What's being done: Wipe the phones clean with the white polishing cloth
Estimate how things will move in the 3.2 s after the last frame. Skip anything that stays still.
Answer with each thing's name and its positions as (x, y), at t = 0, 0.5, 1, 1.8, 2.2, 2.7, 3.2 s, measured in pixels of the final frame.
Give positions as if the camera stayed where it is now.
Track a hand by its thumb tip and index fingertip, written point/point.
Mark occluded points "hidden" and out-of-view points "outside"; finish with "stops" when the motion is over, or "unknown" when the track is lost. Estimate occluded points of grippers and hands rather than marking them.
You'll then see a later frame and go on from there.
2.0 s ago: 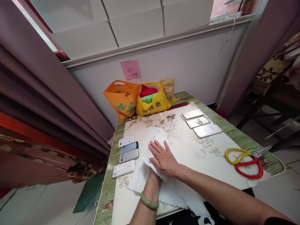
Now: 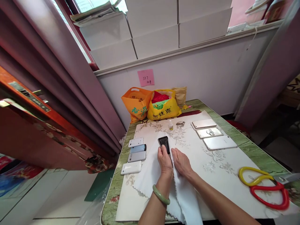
white polishing cloth: (176, 186) (178, 177) (180, 172) (184, 178) (185, 179) stops
black and silver keypad phone: (165, 149) (169, 149) (173, 161) (176, 141) (181, 142) (175, 138) (171, 147)
left hand: (164, 146)/(166, 146) (165, 145)/(164, 143) (179, 157)/(179, 158) (176, 142)/(176, 150) (181, 145)/(179, 151) (177, 140)/(176, 147) (177, 147)/(176, 149)
right hand: (174, 149)/(173, 156) (180, 148)/(177, 153) (180, 149)/(179, 155) (182, 146)/(178, 151) (186, 144)/(180, 150) (182, 147)/(177, 150) (184, 146)/(180, 148)

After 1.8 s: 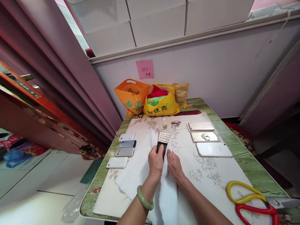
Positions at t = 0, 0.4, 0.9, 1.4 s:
black and silver keypad phone: (163, 144) (168, 146) (163, 141) (156, 149)
left hand: (163, 145)/(162, 153) (167, 149)/(165, 155) (163, 143)/(162, 150) (161, 151)/(161, 152)

